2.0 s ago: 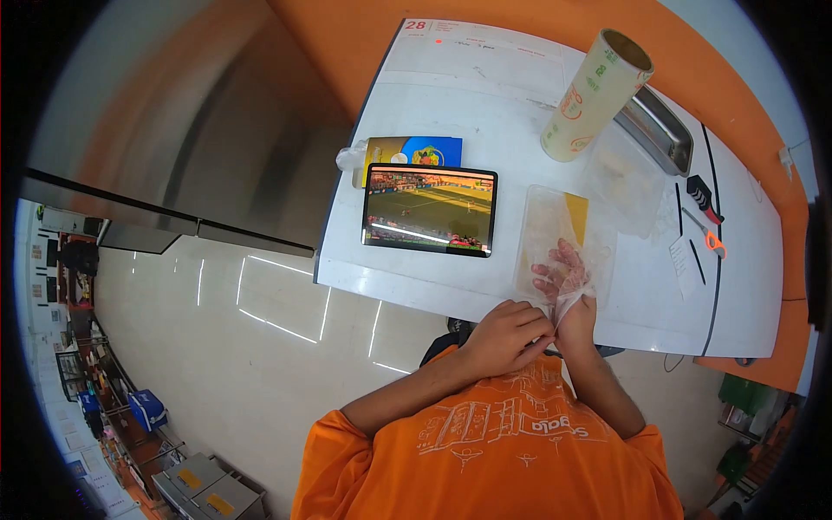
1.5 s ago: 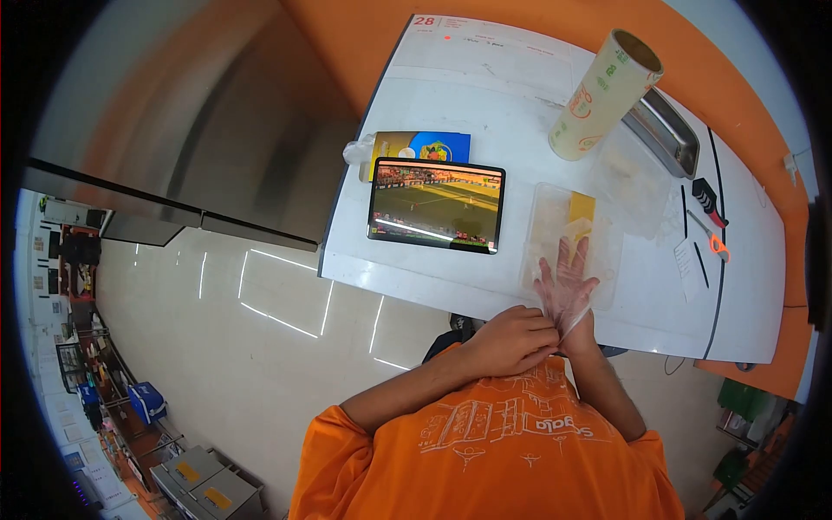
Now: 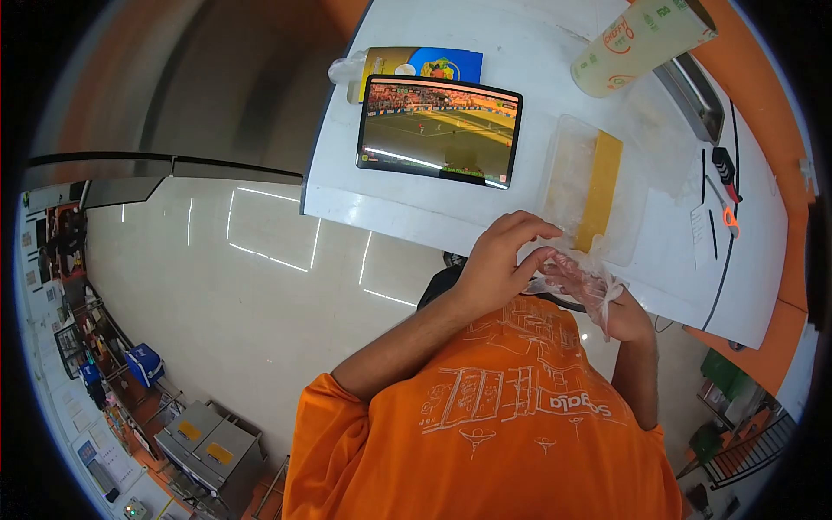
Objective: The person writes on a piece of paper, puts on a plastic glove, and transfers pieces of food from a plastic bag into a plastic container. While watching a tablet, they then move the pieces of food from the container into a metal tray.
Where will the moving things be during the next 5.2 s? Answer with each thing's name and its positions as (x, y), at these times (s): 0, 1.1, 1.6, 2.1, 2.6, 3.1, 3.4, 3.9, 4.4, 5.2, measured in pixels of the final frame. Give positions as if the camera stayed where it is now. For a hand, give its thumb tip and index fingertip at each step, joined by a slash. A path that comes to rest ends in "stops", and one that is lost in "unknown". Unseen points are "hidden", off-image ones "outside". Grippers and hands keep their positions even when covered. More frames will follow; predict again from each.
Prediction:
left hand: (547, 254)/(556, 232) (530, 229)/(528, 222) (567, 277)/(584, 243) (546, 239)/(552, 235) (602, 335)/(607, 300) (605, 303)/(601, 291) (601, 296)/(603, 284) (596, 302)/(602, 286) (589, 311)/(592, 300) (610, 325)/(613, 315)
right hand: (579, 286)/(557, 257) (629, 306)/(613, 282) (620, 296)/(611, 250) (628, 295)/(618, 253) (636, 259)/(636, 233) (650, 247)/(634, 207) (649, 231)/(634, 197) (640, 231)/(618, 216) (663, 238)/(636, 196) (702, 250)/(673, 181)

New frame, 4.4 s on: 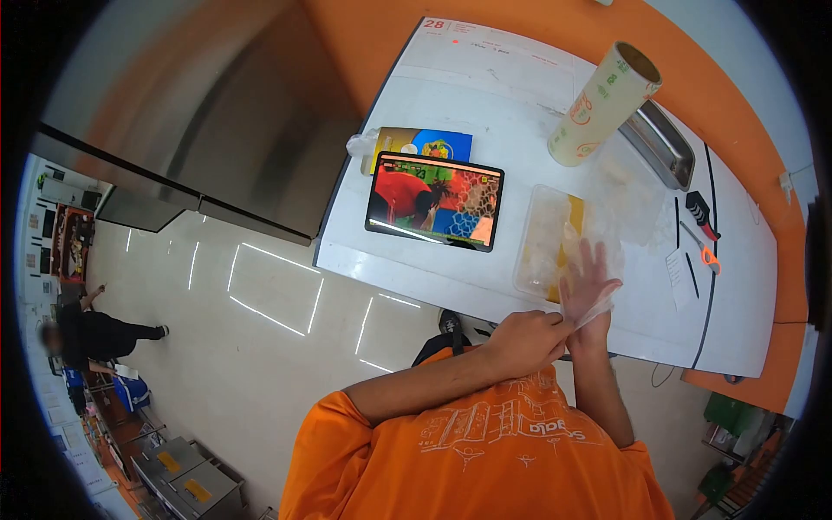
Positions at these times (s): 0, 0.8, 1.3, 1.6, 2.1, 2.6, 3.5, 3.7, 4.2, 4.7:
clear lid with yellow tape: (562, 240) (562, 240) (562, 240) (562, 240) (562, 240) (562, 240) (569, 268) stops
clear bag-lined food container: (556, 247) (556, 247) (556, 247) (556, 247) (556, 247) (556, 247) (566, 273) stops
left hand: (558, 343)/(560, 335) (577, 353)/(578, 344) (580, 352)/(581, 341) (575, 354)/(576, 344) (599, 343)/(589, 327) (601, 358)/(602, 353) (520, 298)/(512, 284) (524, 303)/(510, 298) (530, 304)/(511, 297) (530, 309)/(510, 304)
right hand: (618, 272)/(596, 244) (654, 275)/(628, 224) (625, 242)/(603, 215) (611, 224)/(576, 207) (655, 244)/(641, 210) (646, 234)/(631, 213) (600, 302)/(605, 296) (598, 316)/(600, 312) (603, 316)/(613, 312) (599, 321)/(604, 322)

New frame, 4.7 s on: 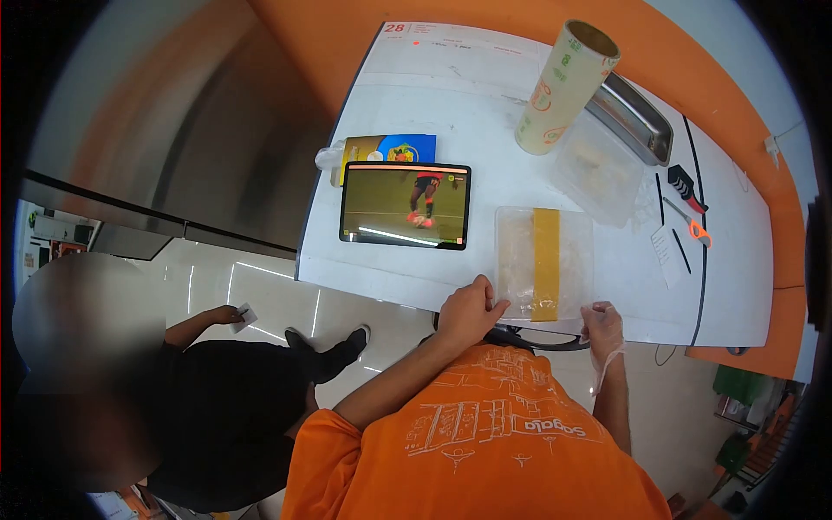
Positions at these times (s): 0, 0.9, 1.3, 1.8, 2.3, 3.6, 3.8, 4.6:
clear lid with yellow tape: (545, 264) (545, 264) (547, 267) (550, 266) (574, 254) (616, 179) stops
left hand: (506, 303)/(486, 300) (511, 309)/(490, 303) (516, 316)/(493, 307) (517, 316)/(494, 308) (506, 299)/(496, 287) (530, 302)/(538, 272) (525, 304)/(538, 284) (510, 349)/(527, 339)
right hand: (583, 308)/(589, 309) (582, 313)/(583, 316) (585, 308)/(588, 315) (570, 315)/(566, 325) (612, 274)/(597, 277) (568, 280)/(559, 257) (579, 262)/(578, 255) (553, 267)/(554, 272)

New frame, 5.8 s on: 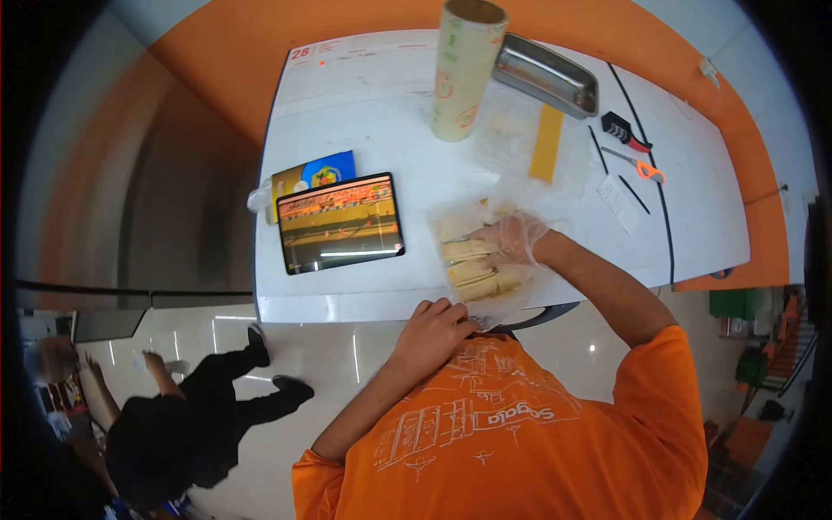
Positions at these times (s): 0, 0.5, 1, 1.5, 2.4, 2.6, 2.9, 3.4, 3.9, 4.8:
pair of pale yellow food pieces: hidden hidden hidden hidden (491, 231) (496, 244) (503, 241) (537, 128) (547, 139) (547, 139)
right hand: (487, 261)/(478, 236) (495, 261)/(482, 231) (488, 265)/(476, 238) (478, 260)/(472, 236) (502, 248)/(486, 234) (505, 264)/(495, 241) (517, 258)/(500, 236) (542, 141)/(531, 123) (498, 253)/(497, 248) (459, 261)/(452, 226)

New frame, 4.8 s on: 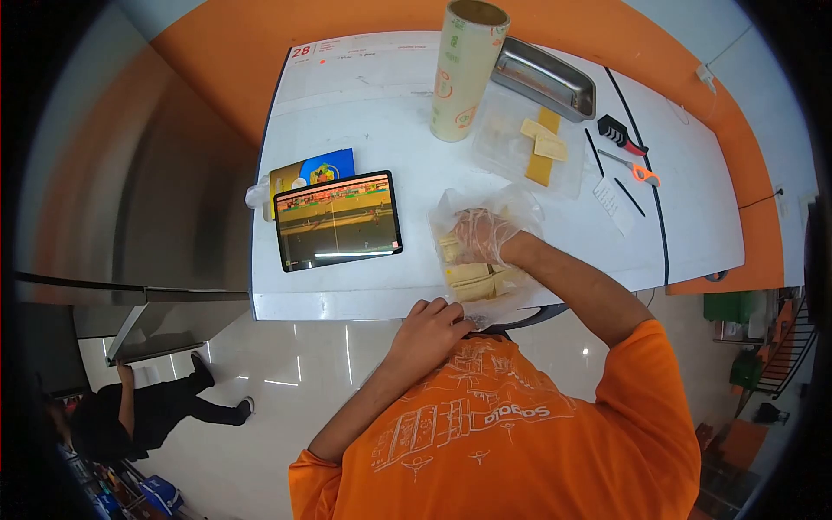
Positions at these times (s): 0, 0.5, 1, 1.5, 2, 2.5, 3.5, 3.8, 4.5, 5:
pale yellow food piece: (452, 244) (461, 232) (498, 235) (542, 222) (525, 137) (521, 140) (516, 152) stops
pale yellow food piece: hidden hidden (462, 245) (462, 245) (462, 245) (462, 245) (454, 246) (458, 245) (501, 227) (526, 126)
left hand: (453, 336)/(469, 327) (455, 336)/(467, 327) (458, 324)/(465, 305) (420, 308)/(422, 287) (378, 287)/(376, 280) stops
right hand: (456, 259)/(450, 224) (462, 245)/(455, 230) (493, 251)/(476, 224) (544, 205)/(520, 198) (522, 156)/(531, 123) (533, 151)/(531, 124) (459, 256)/(453, 230) (466, 259)/(466, 231) (495, 233)/(474, 213) (516, 121)/(526, 109)

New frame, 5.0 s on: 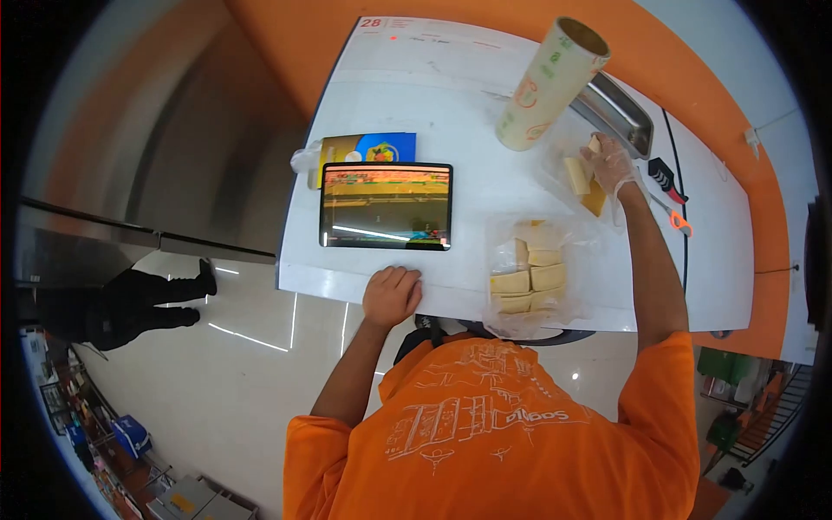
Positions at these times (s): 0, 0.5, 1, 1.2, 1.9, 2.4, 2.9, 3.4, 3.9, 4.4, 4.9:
pale yellow food piece: (543, 239) (543, 239) (538, 249) (537, 249) (536, 247) (536, 243) (533, 244) (535, 245) (540, 244) (618, 214) (613, 156)
right hand: (585, 146)/(594, 137) (586, 177)/(589, 170) (545, 250)/(539, 226) (541, 249)/(542, 225) (537, 244)/(525, 225) (539, 245)/(527, 234) (534, 251)/(523, 231) (534, 242)/(527, 230) (540, 245)/(532, 229) (611, 192)/(604, 166) (607, 156)/(613, 143)

